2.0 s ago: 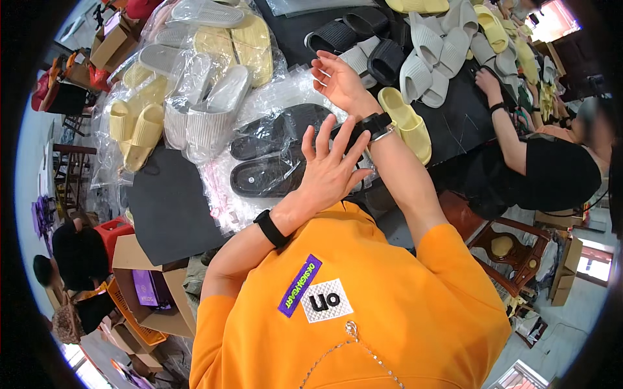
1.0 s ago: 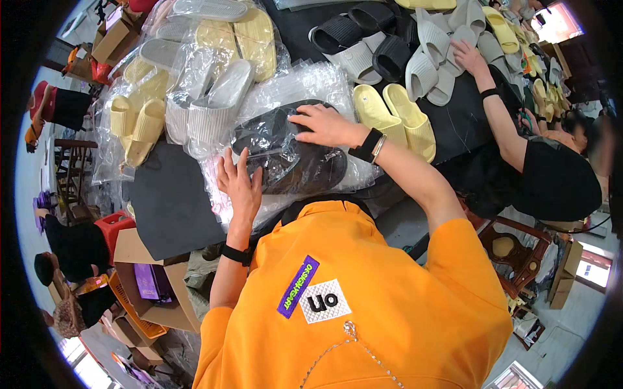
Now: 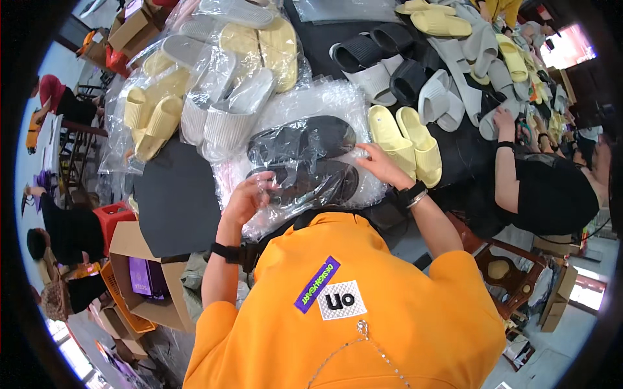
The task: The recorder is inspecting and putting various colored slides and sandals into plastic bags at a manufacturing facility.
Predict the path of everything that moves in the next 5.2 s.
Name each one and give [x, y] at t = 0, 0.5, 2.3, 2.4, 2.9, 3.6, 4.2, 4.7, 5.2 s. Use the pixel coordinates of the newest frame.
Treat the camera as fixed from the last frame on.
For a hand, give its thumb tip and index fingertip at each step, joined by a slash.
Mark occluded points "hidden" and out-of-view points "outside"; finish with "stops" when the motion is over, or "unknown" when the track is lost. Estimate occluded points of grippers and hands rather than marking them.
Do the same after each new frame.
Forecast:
pair of black slides: [304, 160] [293, 173] [319, 144] [322, 148] [304, 120] [296, 165] [337, 149] [313, 148] [309, 150]
clear plastic bag: [304, 161] [292, 174] [310, 201] [311, 201] [322, 178] [328, 157] [313, 165] [314, 154] [303, 156]
left hand: [262, 181]/[268, 172] [307, 181]/[312, 150] [291, 144]/[293, 128] [305, 146]/[308, 133] [292, 117]/[291, 106] [284, 175]/[288, 161] [312, 160]/[317, 145] [294, 155]/[299, 139] [295, 156]/[301, 141]
right hand: [358, 160]/[358, 144] [358, 155]/[357, 142] [373, 175]/[369, 166] [373, 175]/[370, 168] [379, 178]/[374, 172] [389, 157]/[383, 143] [379, 189]/[372, 174] [377, 192]/[373, 174] [366, 198]/[365, 166]

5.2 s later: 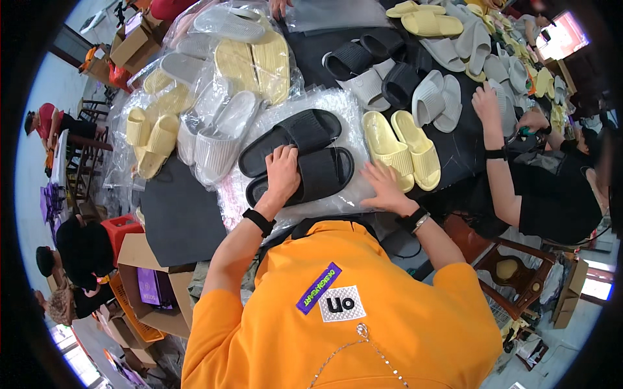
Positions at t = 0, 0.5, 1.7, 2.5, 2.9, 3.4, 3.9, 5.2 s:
pair of black slides: [297, 159] [312, 156] [371, 107] [440, 98] stops
left hand: [292, 165]/[297, 150] [294, 163]/[297, 150] [297, 195]/[294, 171] [302, 195]/[300, 176] [270, 194]/[260, 177] [259, 208]/[252, 188] [277, 196]/[268, 176] [256, 159]/[252, 139]
right hand: [364, 204]/[362, 172] [354, 207]/[348, 184] [397, 131]/[397, 116] [361, 153]/[357, 136] [341, 181]/[333, 160] [335, 178]/[327, 154] [326, 148]/[324, 137] [344, 206]/[334, 171]

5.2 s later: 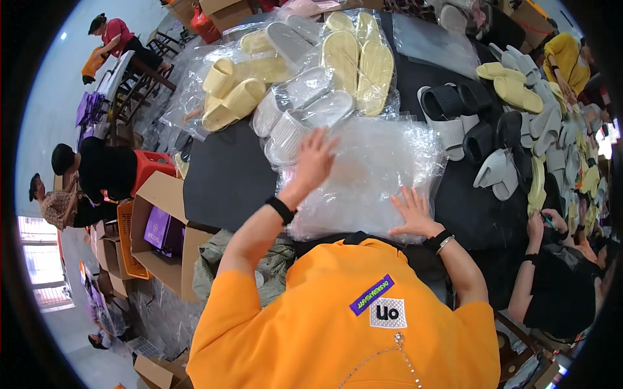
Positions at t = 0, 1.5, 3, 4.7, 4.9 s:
pair of light gray slides: [300, 115] [294, 115] [354, 171] [344, 178] [345, 178]
clear plastic bag: [300, 113] [295, 112] [357, 173] [346, 180] [348, 181]
left hand: [331, 159]/[336, 139] [278, 134]/[279, 118] [299, 163]/[296, 162] [312, 174]/[322, 162] [342, 182]/[347, 168]
right hand: [391, 233]/[394, 197] [394, 215]/[391, 191] [399, 201]/[398, 195] [397, 143]/[397, 149] [395, 140]/[395, 143]

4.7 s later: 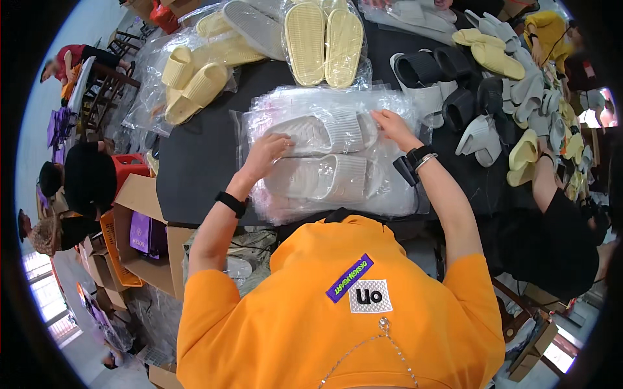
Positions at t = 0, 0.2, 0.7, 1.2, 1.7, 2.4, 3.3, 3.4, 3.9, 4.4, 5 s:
pair of light gray slides: [319, 156] [320, 156] [330, 163] [330, 163] [324, 162] [325, 160] [292, 152] [283, 157] [234, 172] [327, 130] [309, 115]
clear plastic bag: [321, 158] [323, 158] [339, 151] [357, 146] [353, 144] [359, 148] [360, 161] [356, 160] [345, 160] [342, 173] [347, 168]
left hand: [285, 155]/[293, 141] [317, 161]/[321, 145] [323, 168]/[328, 156] [312, 166]/[315, 154] [307, 165]/[306, 159] [303, 162]/[306, 151] [282, 157]/[283, 146] [277, 160]/[278, 149] [222, 174]/[221, 166] [315, 130]/[320, 116] [308, 119]/[311, 105]
right hand: [373, 114]/[373, 120] [370, 111]/[370, 114] [367, 126]/[368, 123] [375, 107]/[379, 101] [374, 107]/[376, 100] [368, 130]/[369, 109] [393, 182]/[390, 180] [393, 187]/[390, 184] [399, 180]/[395, 175] [387, 187]/[383, 183] [383, 189]/[378, 184]

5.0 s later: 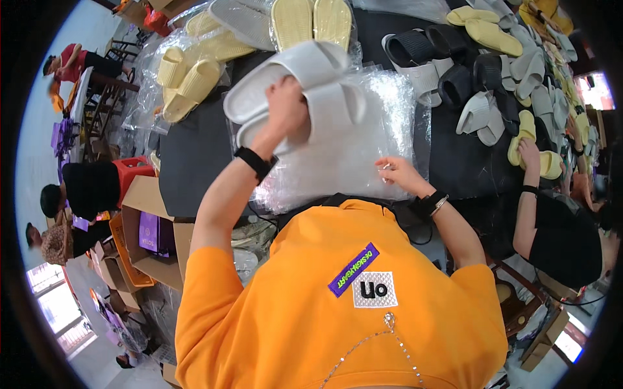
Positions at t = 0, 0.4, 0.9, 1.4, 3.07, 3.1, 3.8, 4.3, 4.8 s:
pair of light gray slides: [297, 99] [262, 158] [317, 115] [320, 124] [336, 133] stops
left hand: [299, 105]/[301, 91] [256, 166]/[259, 150] [311, 125]/[316, 111] [309, 125]/[314, 114] [386, 172]/[401, 154] [396, 182]/[412, 162] unknown
right hand: [382, 172]/[377, 166] [389, 161]/[385, 153] [384, 180]/[381, 171] [389, 166]/[385, 162] [447, 95]/[445, 94] [444, 92]/[442, 91] [432, 81]/[431, 82] [436, 83]/[434, 83] [441, 83]/[440, 82]

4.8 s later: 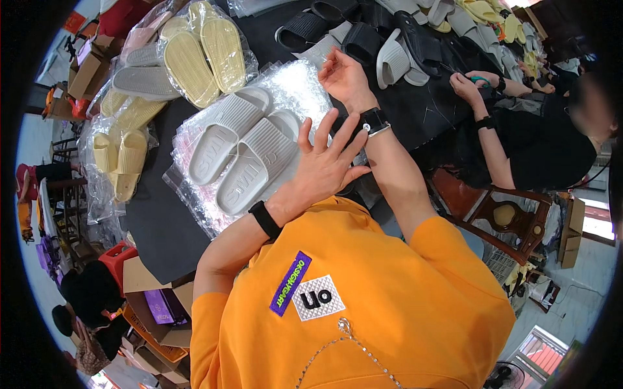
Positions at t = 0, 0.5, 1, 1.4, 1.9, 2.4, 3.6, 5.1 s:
pair of light gray slides: [244, 150] [244, 150] [244, 145] [238, 146] [248, 155] [260, 135] [387, 27] [386, 25]
left hand: [368, 168]/[362, 133] [287, 136]/[285, 117] [238, 166]/[226, 150] [243, 150]/[238, 137] [246, 162]/[244, 149] [250, 156]/[250, 141] [273, 172]/[264, 154] [218, 173]/[192, 170]
right hand: [336, 50]/[335, 49] [333, 54]/[329, 54] [306, 108]/[305, 104] [297, 137]/[293, 130] [306, 114]/[304, 109] [299, 133]/[288, 104] [374, 59]/[386, 44] [336, 129]/[327, 114]

